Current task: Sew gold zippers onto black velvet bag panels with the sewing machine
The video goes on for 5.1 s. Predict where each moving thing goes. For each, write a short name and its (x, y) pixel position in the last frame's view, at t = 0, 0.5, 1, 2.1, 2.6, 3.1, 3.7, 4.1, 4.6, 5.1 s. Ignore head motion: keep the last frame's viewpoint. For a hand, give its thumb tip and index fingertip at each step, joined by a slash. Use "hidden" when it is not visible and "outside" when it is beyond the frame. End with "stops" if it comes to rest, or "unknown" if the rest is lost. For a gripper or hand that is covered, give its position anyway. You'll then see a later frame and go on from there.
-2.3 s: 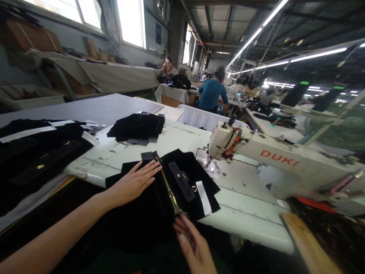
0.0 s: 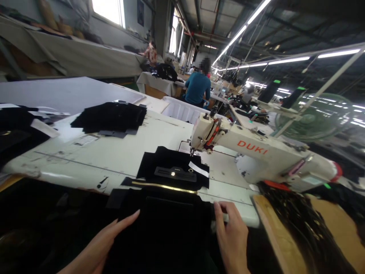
black velvet panel assembly with gold zipper: (168, 199) (166, 203) (168, 201) (168, 202) (168, 203) (179, 180) (183, 171) (184, 174) (184, 170) (178, 176)
right hand: (214, 205)/(212, 210) (202, 220)/(195, 218) (201, 214)/(198, 206) (194, 215)/(197, 213) (196, 215)/(197, 213) (213, 203)/(209, 191) (215, 185)/(209, 177) (215, 189)/(209, 182) (218, 188)/(209, 177) (218, 183)/(211, 179)

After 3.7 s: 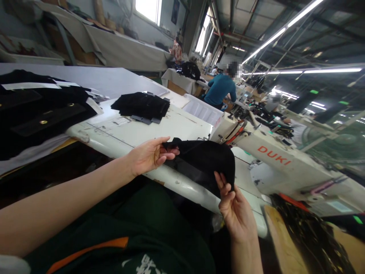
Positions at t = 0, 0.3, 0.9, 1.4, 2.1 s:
black velvet panel assembly with gold zipper: (201, 162) (201, 165) (200, 162) (194, 166) (189, 164)
left hand: (169, 139)/(176, 144) (167, 142)/(171, 147) (166, 140)/(179, 144) (165, 140)/(177, 143) (166, 153)/(165, 144)
right hand: (229, 182)/(223, 174) (228, 186)/(222, 178) (230, 186)/(223, 174) (232, 181)/(225, 176) (214, 181)/(220, 175)

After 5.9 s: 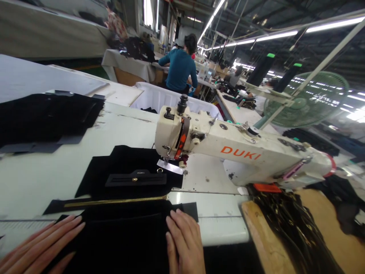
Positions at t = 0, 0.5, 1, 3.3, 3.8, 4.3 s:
black velvet panel assembly with gold zipper: (127, 213) (124, 217) (128, 216) hidden (112, 211) (125, 212)
right hand: (173, 234)/(168, 219) (178, 237)/(171, 226) (161, 243)/(156, 228) unknown

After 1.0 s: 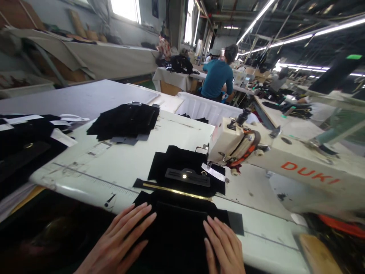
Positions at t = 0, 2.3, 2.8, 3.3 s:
black velvet panel assembly with gold zipper: (181, 205) hidden (178, 197) (181, 201)

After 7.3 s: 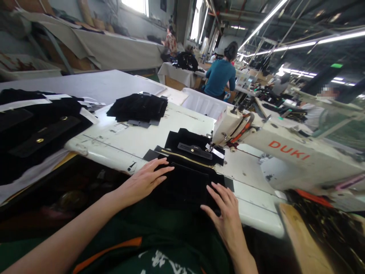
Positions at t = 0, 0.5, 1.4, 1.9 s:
left hand: (164, 177)/(174, 169) (160, 168)/(166, 162) (173, 184)/(180, 166) (175, 186)/(183, 167)
right hand: (205, 203)/(208, 187) (208, 199)/(209, 183) (226, 197)/(224, 184) (201, 187)/(200, 172)

